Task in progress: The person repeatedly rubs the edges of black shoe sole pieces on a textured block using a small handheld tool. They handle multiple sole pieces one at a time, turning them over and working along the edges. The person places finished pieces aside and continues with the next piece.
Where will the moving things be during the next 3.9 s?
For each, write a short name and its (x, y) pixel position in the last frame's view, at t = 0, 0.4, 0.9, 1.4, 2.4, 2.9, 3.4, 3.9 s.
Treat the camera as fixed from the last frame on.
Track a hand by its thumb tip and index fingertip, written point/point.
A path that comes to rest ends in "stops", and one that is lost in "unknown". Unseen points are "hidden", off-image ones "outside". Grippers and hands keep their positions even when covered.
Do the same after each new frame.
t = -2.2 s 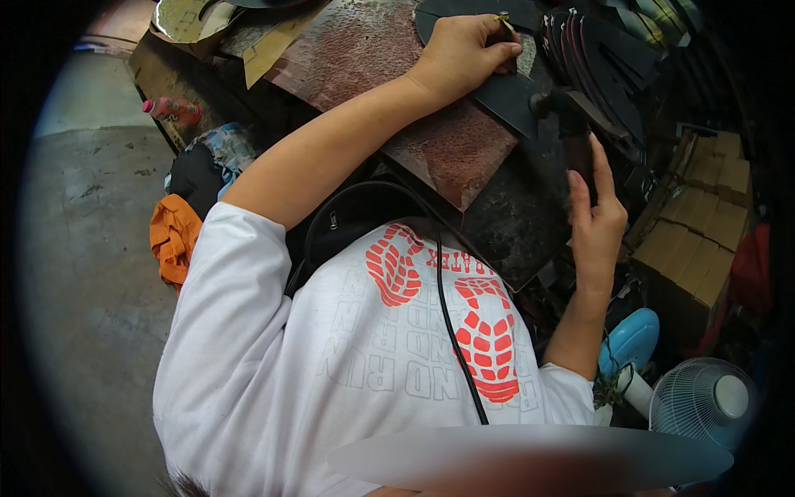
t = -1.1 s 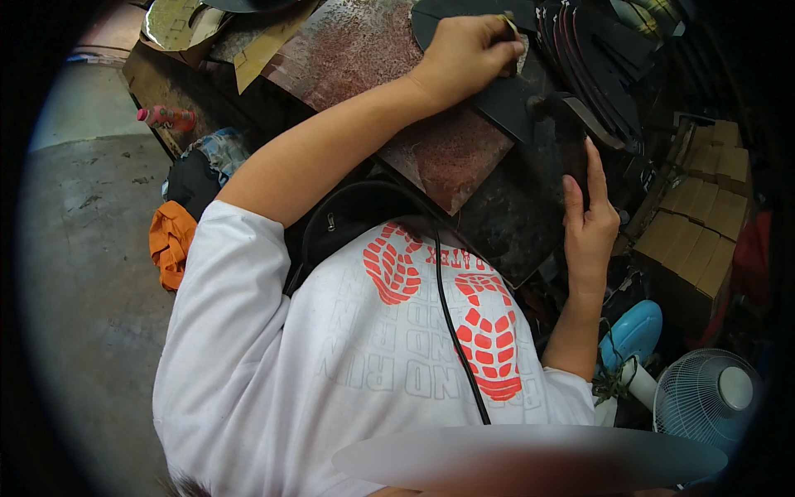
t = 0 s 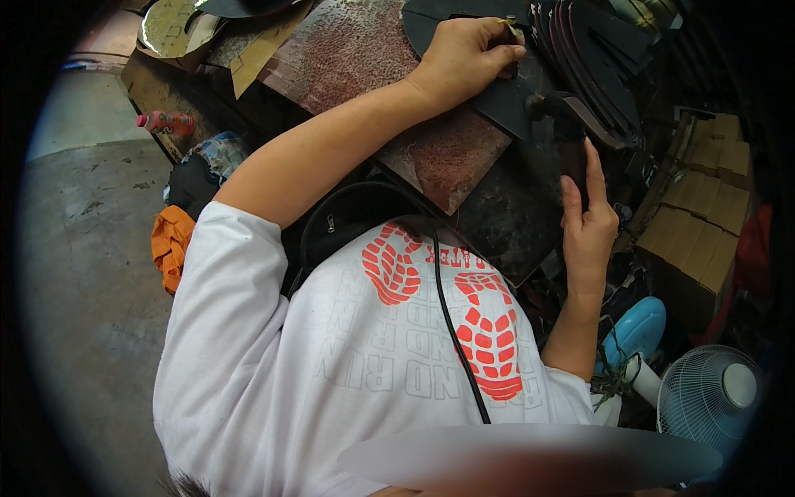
claw hammer: (570, 134) (569, 134) (710, 221) (626, 120) (582, 173) stops
small metal punch: (511, 30) (512, 32) (555, 67) (552, 70) (350, 52) (385, 26) (419, 30) (426, 34)
black U-shaped shoe piece: (499, 97) (501, 96) (434, 36) (428, 22) outside (565, 36) hidden hidden
left hand: (523, 51)/(520, 47) (522, 52)/(519, 48) (545, 81)/(543, 67) (543, 83)/(541, 73) (372, 59)/(362, 57) (396, 45)/(381, 38) (424, 50)/(405, 37) (427, 53)/(408, 40)
right hand: (562, 184)/(587, 148) (561, 185)/(584, 150) (638, 194)/(666, 179) (620, 179)/(640, 145) (552, 62)/outside (575, 79)/(580, 20) outside outside

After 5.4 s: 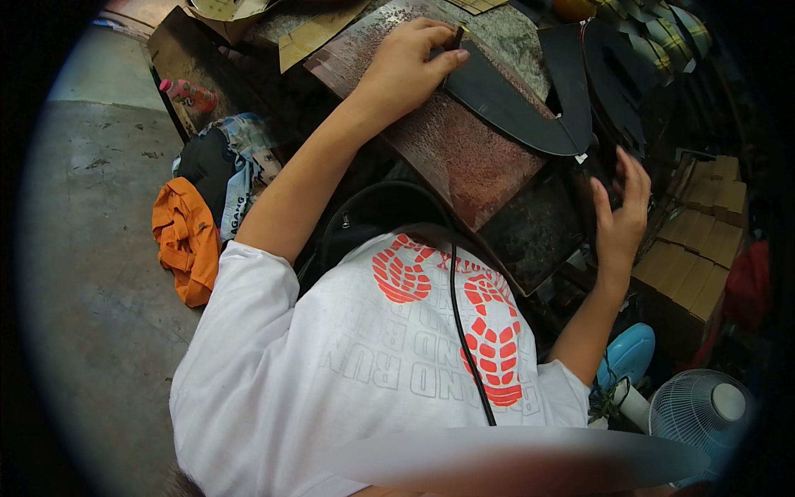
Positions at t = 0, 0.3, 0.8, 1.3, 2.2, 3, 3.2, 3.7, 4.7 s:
claw hammer: (594, 184) (589, 187) (617, 150) (558, 102) (727, 180) (581, 98) (712, 179) (563, 105) (725, 256)
small metal punch: (457, 39) (442, 42) (479, 37) (487, 9) (509, 27) (486, 16) (503, 26) (486, 22) (503, 26)
black U-shaped shoe piece: (534, 127) (532, 129) (542, 130) (518, 111) (546, 135) (541, 131) (544, 134) (521, 117) (546, 134)
left hand: (465, 56)/(451, 39) (448, 64)/(437, 46) (480, 55)/(464, 49) (490, 12)/(486, 16) (504, 40)/(507, 30) (496, 36)/(491, 26) (508, 42)/(501, 34) (495, 29)/(494, 29) (509, 44)/(505, 38)
right hand: (594, 177)/(614, 150) (589, 213)/(605, 196) (612, 198)/(633, 170) (563, 143)/(579, 113) (714, 177)/(696, 130) (586, 143)/(607, 104) (676, 161)/(709, 107) (571, 151)/(588, 119) (721, 259)/(719, 186)

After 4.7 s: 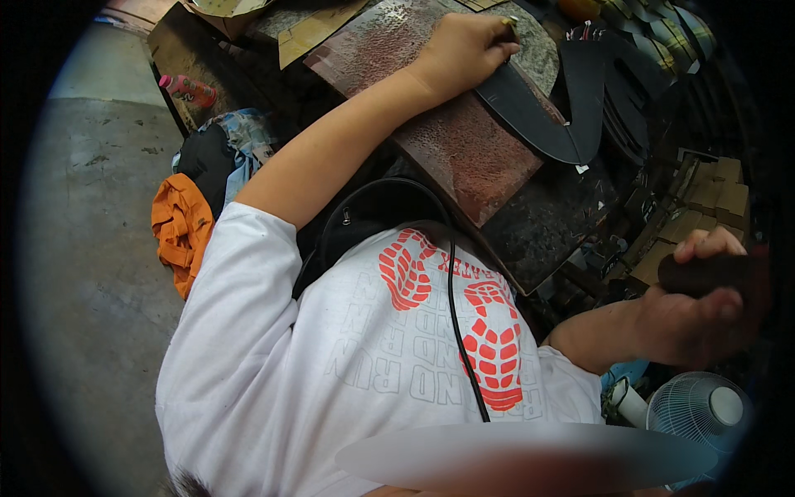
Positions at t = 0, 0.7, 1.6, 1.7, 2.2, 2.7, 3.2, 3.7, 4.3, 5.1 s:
claw hammer: (727, 273) (729, 291) (598, 121) (611, 136) (599, 116) (726, 300) (579, 143) (583, 144) (573, 131) (722, 274)
small metal punch: (509, 27) (512, 29) (510, 33) (500, 32) (543, 63) (519, 36) (492, 15) (476, 19) (500, 24) (538, 48)
black U-shaped shoe piece: (549, 137) (547, 135) (546, 132) (543, 133) (546, 133) (546, 134) (527, 122) (528, 115) (525, 111) (542, 119)
left hand: (514, 46)/(510, 40) (519, 50)/(510, 45) (517, 51)/(514, 46) (509, 43)/(505, 44) (532, 69)/(530, 61) (522, 59)/(521, 53) (496, 22)/(491, 26) (486, 35)/(481, 35) (515, 40)/(513, 32) (534, 61)/(531, 50)
right hand: (721, 269)/(721, 197) (719, 279)/(720, 203) (598, 159)/(621, 128) (600, 176)/(622, 147) (609, 172)/(625, 141) (733, 304)/(738, 230) (575, 187)/(599, 157) (576, 183)/(599, 155) (565, 172)/(591, 138) (704, 235)/(717, 174)

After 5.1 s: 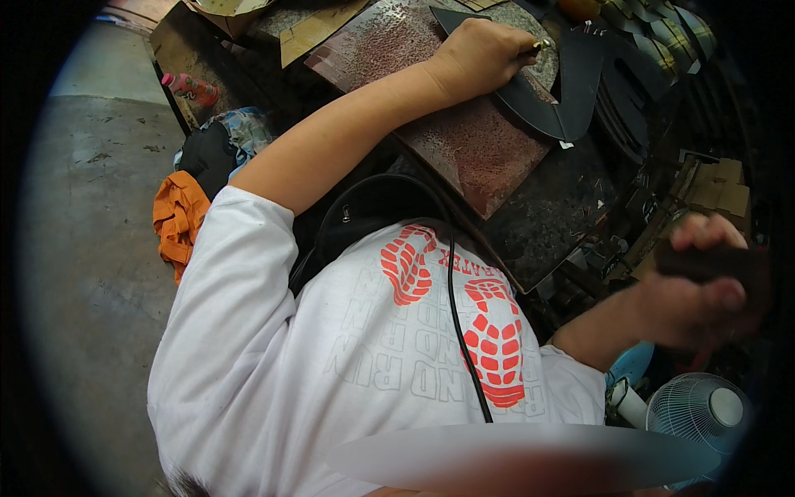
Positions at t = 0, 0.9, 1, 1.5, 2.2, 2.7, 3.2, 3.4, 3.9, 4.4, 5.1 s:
claw hammer: (723, 265) (726, 280) (718, 246) (582, 138) (584, 136) (712, 288) (588, 140) (710, 263) (585, 139) (703, 292) (711, 246)
small metal punch: (538, 46) (520, 33) (540, 49) (510, 31) (510, 30) (548, 59) (520, 39) (534, 47) (516, 38) (556, 67) (534, 46)
left hand: (534, 59)/(531, 49) (526, 54)/(523, 45) (534, 63)/(534, 52) (515, 45)/(506, 48) (521, 44)/(517, 45) (539, 75)/(540, 66) (522, 56)/(515, 59) (534, 70)/(531, 62) (525, 53)/(520, 55) (539, 83)/(549, 71) (536, 69)/(538, 58)
right hand: (704, 225)/(716, 167) (727, 269)/(709, 193) (666, 197)/(650, 130) (578, 178)/(600, 145) (578, 179)/(599, 147) (687, 270)/(674, 197) (589, 184)/(610, 154) (705, 268)/(692, 194) (581, 184)/(601, 155) (660, 242)/(689, 188) (683, 255)/(710, 211)

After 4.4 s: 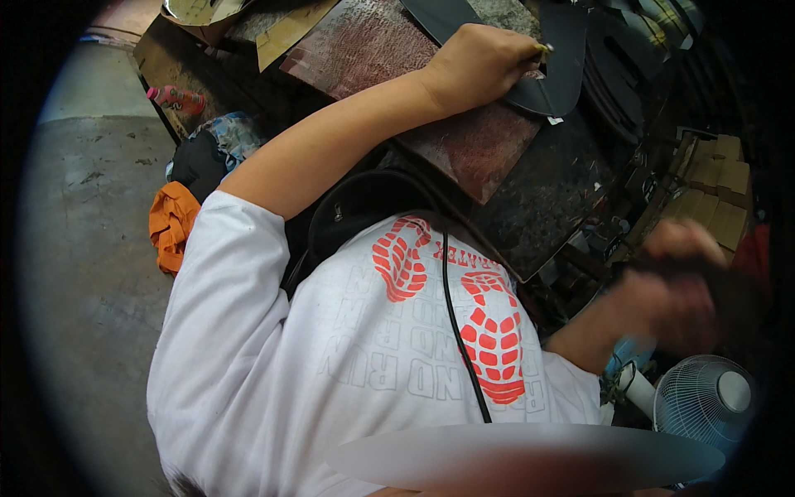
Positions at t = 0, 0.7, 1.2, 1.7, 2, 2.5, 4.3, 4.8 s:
claw hammer: (708, 280) (714, 228) (579, 121) (713, 233) (577, 120) (708, 270) (709, 286) (718, 241)
small metal punch: (543, 48) (518, 28) (506, 24) (552, 53) (510, 25) (553, 51) (555, 53) (561, 68)
black U-shaped shoe piece: (542, 98) (538, 92) (524, 88) (549, 92) (521, 87) (548, 92) (548, 97) (554, 93)
left hand: (526, 66)/(536, 53) (522, 52)/(523, 41) (514, 39)/(506, 45) (542, 73)/(540, 59) (519, 41)/(510, 44) (544, 69)/(544, 61) (545, 73)/(547, 61) (550, 78)/(552, 69)
right hand: (660, 227)/(689, 169) (686, 238)/(712, 191) (575, 169)/(595, 138) (663, 195)/(662, 148) (578, 171)/(596, 138) (697, 231)/(690, 181) (720, 275)/(715, 223) (692, 233)/(695, 172)

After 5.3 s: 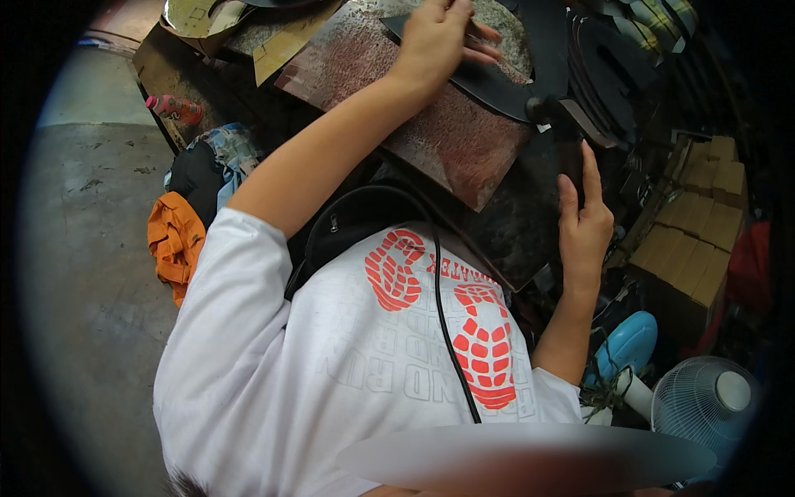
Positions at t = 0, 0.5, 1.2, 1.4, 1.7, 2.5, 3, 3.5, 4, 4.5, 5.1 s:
claw hammer: (566, 137) (568, 138) (548, 120) (550, 123) (549, 126) (682, 151) (620, 114) (549, 104) (572, 93) (543, 85) (598, 108)
small metal punch: (470, 22) (492, 40) (482, 35) (479, 33) (476, 31) (504, 35) (496, 43) (464, 27) (481, 13) (464, 12) (446, 11)
black U-shaped shoe piece: (512, 99) (517, 100) (486, 86) (486, 84) (491, 91) (505, 90) (506, 88) (487, 84) (486, 73) (465, 54) (476, 65)
left hand: (467, 0)/(472, 11) (496, 49)/(499, 47) (477, 3)/outside (471, 10)/(463, 14) (488, 47)/(486, 45) (505, 57)/(500, 42) (502, 59)/(489, 49) (481, 32)/(481, 38) (488, 37)/(482, 34) outside/(448, 1) (454, 14)/(453, 23)
right hand: (562, 177)/(584, 145) (561, 179)/(582, 148) (548, 166)/(568, 129) (548, 168)/(568, 131) (549, 171)/(568, 136) (663, 188)/(659, 132) (626, 170)/(645, 133) (550, 147)/(568, 108) (569, 138)/(585, 98) (550, 124)/(565, 88) (600, 136)/(602, 120)

